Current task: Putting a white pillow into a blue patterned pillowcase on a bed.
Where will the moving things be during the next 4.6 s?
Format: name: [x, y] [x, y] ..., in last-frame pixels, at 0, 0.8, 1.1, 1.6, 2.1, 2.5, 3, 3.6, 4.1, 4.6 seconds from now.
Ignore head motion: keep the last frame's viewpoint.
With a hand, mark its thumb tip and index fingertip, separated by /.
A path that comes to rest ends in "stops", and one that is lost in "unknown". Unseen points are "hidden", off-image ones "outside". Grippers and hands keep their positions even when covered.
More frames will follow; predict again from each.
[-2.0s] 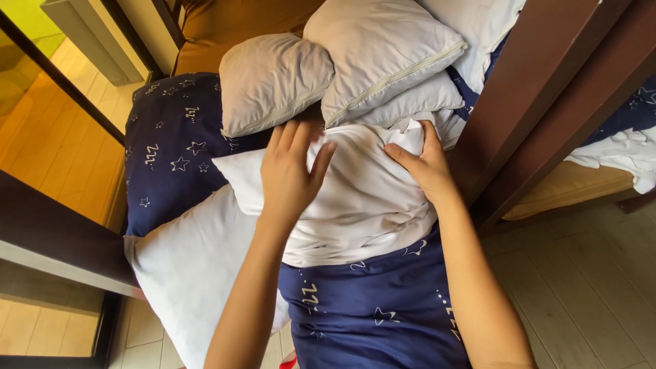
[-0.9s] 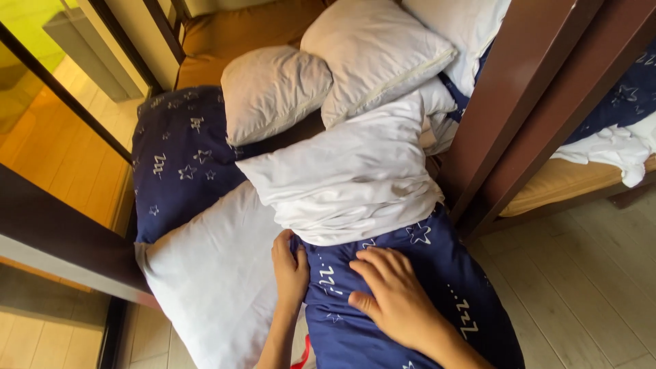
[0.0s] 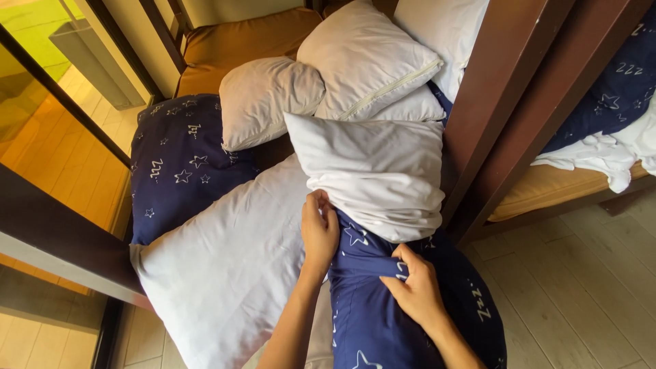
white pillowcase: [374, 172] [387, 155] [393, 160] [384, 160] [392, 156] [392, 158] [389, 150] [390, 154] [388, 173] [399, 162]
navy star-patterned pillow: [405, 302] [413, 287] [436, 293] [421, 283] [434, 282] [441, 285] [427, 280] [415, 279] [437, 278] [462, 271]
left hand: [325, 211]/[328, 202] [333, 187]/[333, 195] [356, 218]/[351, 200] [348, 198]/[342, 190] [347, 199]/[353, 192] [347, 194]/[342, 191] [339, 184]/[334, 192] [345, 185]/[350, 183] [373, 258]/[378, 247] [392, 266]/[393, 249]
right hand: [382, 273]/[397, 276] [430, 268]/[450, 262] [469, 262]/[495, 255] [441, 252]/[464, 246] [466, 237]/[491, 227] [482, 242]/[505, 229] [462, 250]/[484, 235] [444, 255]/[466, 242] [482, 234]/[505, 226] [513, 230]/[544, 233]

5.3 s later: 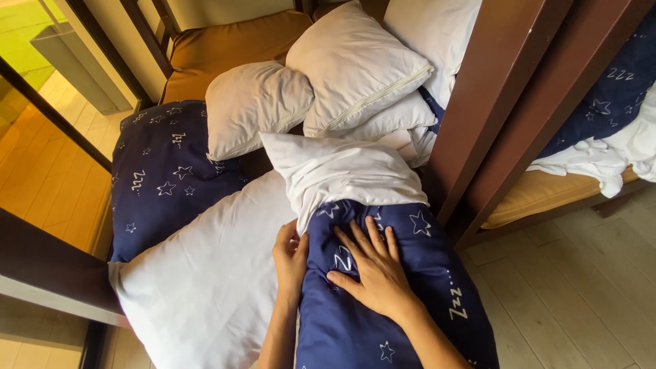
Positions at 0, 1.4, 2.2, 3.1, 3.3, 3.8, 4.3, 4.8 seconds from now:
white pillowcase: [343, 172] [326, 193] [314, 205] [356, 192] [373, 182] [392, 191] [334, 205] [308, 194]
navy star-patterned pillow: [390, 287] [384, 313] [380, 333] [380, 340] [393, 339] [407, 343] [392, 343] [376, 323]
left hand: [309, 235]/[312, 223] [319, 276]/[311, 261] [336, 303]/[336, 285] [310, 259]/[320, 252] [329, 267]/[326, 252] [329, 291]/[324, 285] [293, 329]/[292, 325] [304, 309]/[283, 273]
right hand: [329, 275]/[337, 228] [353, 249]/[349, 247] [343, 218]/[348, 222] [344, 119]/[363, 129] [384, 100]/[390, 108] [418, 79]/[438, 98] [387, 127]/[393, 124] [421, 224]/[418, 220]

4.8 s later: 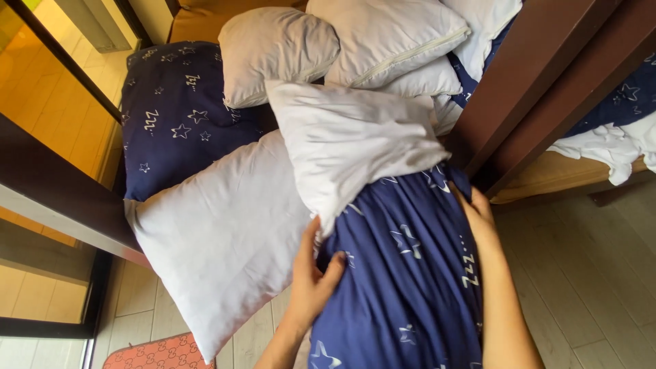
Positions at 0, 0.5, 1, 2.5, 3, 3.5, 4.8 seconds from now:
white pillowcase: [348, 141] [238, 139] [234, 126] [433, 55] [338, 126] [334, 128] [342, 160]
navy star-patterned pillow: [400, 272] [303, 271] [310, 291] [471, 225] [411, 248] [398, 262] [420, 290]
left hand: [336, 252]/[316, 218] [196, 256]/[183, 232] [258, 163]/[259, 147] [376, 185]/[362, 162] [322, 211]/[317, 193] [314, 214]/[311, 203] [328, 239]/[332, 226]
right hand: [451, 186]/[445, 182] [316, 194]/[335, 185] [279, 239]/[307, 207] [460, 212]/[499, 215] [385, 263]/[387, 233] [381, 184]/[392, 149] [370, 230]/[373, 218]

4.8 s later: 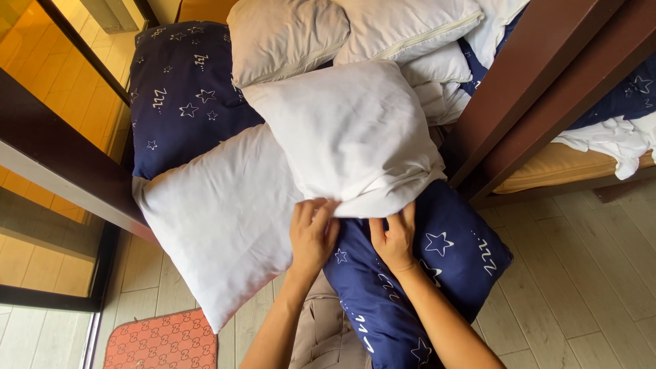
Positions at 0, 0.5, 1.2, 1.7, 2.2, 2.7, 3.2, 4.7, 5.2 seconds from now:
white pillowcase: [348, 138] [347, 150] [309, 165] [306, 170] [324, 167] [369, 92] [371, 91] [360, 105] [368, 114]
navy star-patterned pillow: [420, 266] [425, 280] [425, 278] [415, 279] [419, 294] [397, 214] [398, 213] [408, 208] [398, 242]
left hand: [332, 216]/[336, 203] [331, 275]/[325, 271] [335, 299]/[330, 295] [330, 292]/[328, 273] [334, 267]/[314, 244] [310, 177]/[298, 164] [317, 159]/[317, 148] [337, 224]/[334, 216] [305, 193]/[310, 191]
right hand: [373, 209]/[377, 196] [400, 217]/[390, 192] [362, 144]/[388, 95] [350, 146]/[355, 120] [429, 165]/[425, 164] [386, 192]/[406, 158] [369, 273]/[344, 237] [423, 206]/[429, 194] [348, 312]/[354, 250]

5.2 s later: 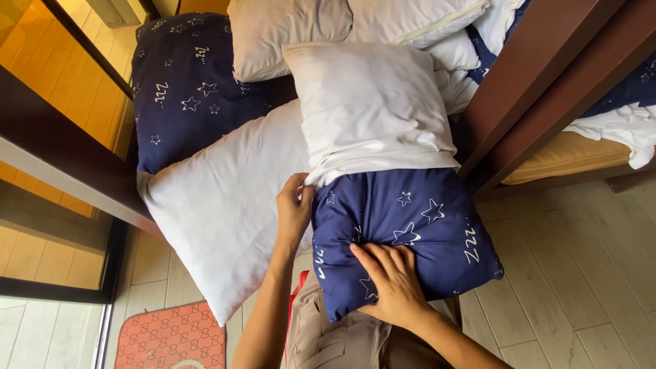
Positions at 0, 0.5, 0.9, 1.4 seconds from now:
white pillowcase: [371, 108] [368, 125] [368, 123] [374, 105]
navy star-patterned pillow: [402, 238] [400, 252] [393, 254] [374, 262]
left hand: [308, 189]/[312, 187] [325, 244]/[325, 229] [313, 244]/[313, 234] [354, 180]/[365, 157]
right hand: [352, 309]/[357, 247] [398, 272]/[383, 246] [459, 208]/[458, 201] [399, 239]/[412, 224]

